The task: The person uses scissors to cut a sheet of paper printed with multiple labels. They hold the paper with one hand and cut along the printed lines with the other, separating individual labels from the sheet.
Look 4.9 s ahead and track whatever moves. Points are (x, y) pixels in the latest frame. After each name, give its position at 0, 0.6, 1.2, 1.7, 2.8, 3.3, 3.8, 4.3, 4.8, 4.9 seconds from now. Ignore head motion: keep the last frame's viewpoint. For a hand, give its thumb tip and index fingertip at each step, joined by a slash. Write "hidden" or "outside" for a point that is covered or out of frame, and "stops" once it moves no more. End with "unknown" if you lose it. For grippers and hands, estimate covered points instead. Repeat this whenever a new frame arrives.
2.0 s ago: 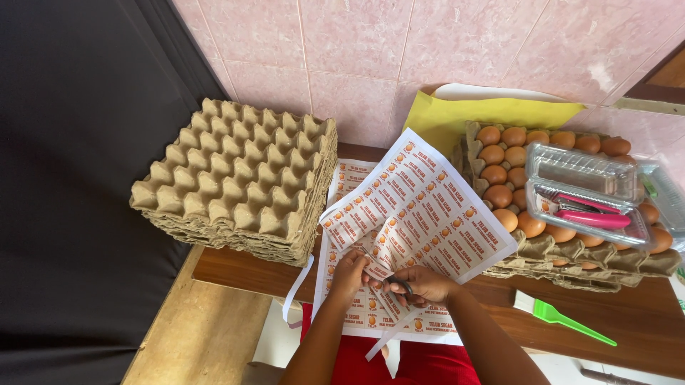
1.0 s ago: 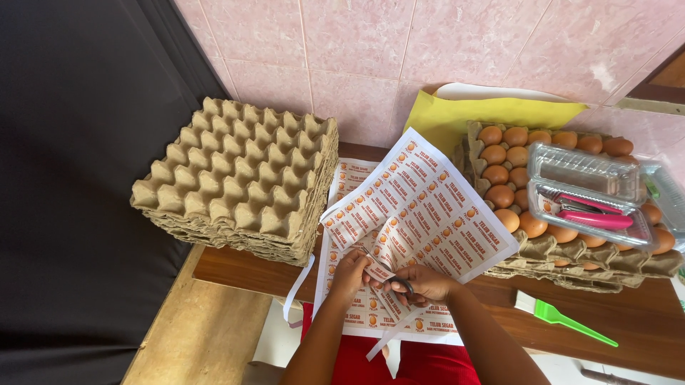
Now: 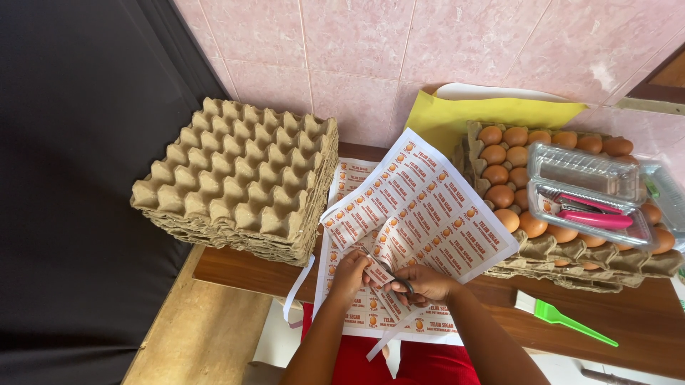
small black and pink scissors: (395, 279) (395, 279) (394, 279) (395, 268) (412, 265) stops
small cut-out paper label: (377, 273) (377, 274) (376, 273) (378, 270) (384, 261) (481, 203) (545, 195) (567, 209) stops
pink stapler: (594, 214) (594, 214) (594, 214) (594, 214) (594, 214) (579, 208) (580, 208) (596, 204) (588, 212) (587, 212)
left hand: (370, 260)/(371, 263) (370, 260)/(370, 263) (370, 259)/(371, 263) (368, 257)/(369, 258) (371, 261)/(368, 251) (457, 195)/(460, 183) (522, 181)/(533, 166) (551, 187)/(557, 173) (557, 200)/(550, 202) (558, 199)/(550, 203)
right hand: (389, 287)/(392, 291) (389, 287)/(393, 291) (389, 288)/(393, 292) (400, 281)/(403, 264) (467, 262)/(464, 254) (604, 224)/(582, 210) (585, 216)/(573, 206) (608, 213)/(594, 191) (596, 219)/(584, 203) (595, 219)/(583, 204)

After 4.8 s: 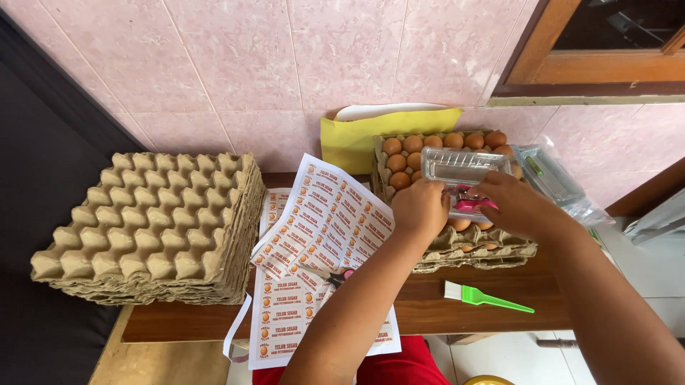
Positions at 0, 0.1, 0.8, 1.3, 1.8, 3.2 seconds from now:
small black and pink scissors: (332, 277) (332, 277) (332, 277) (332, 277) (333, 283) (330, 292)
partly cut sheet of printed labels: (330, 229) (330, 229) (330, 229) (330, 229) (330, 229) (325, 242)
left hand: (445, 195)/(442, 198) (446, 194)/(442, 198) (379, 226)/(379, 215) (298, 285)/(280, 272) (297, 283)/(285, 275) (286, 262)/(293, 262)
right hand: (478, 205)/(469, 194) (477, 206)/(468, 195) (471, 205)/(468, 193) (354, 272)/(350, 262) (346, 291)/(344, 277) (336, 305)/(332, 295)

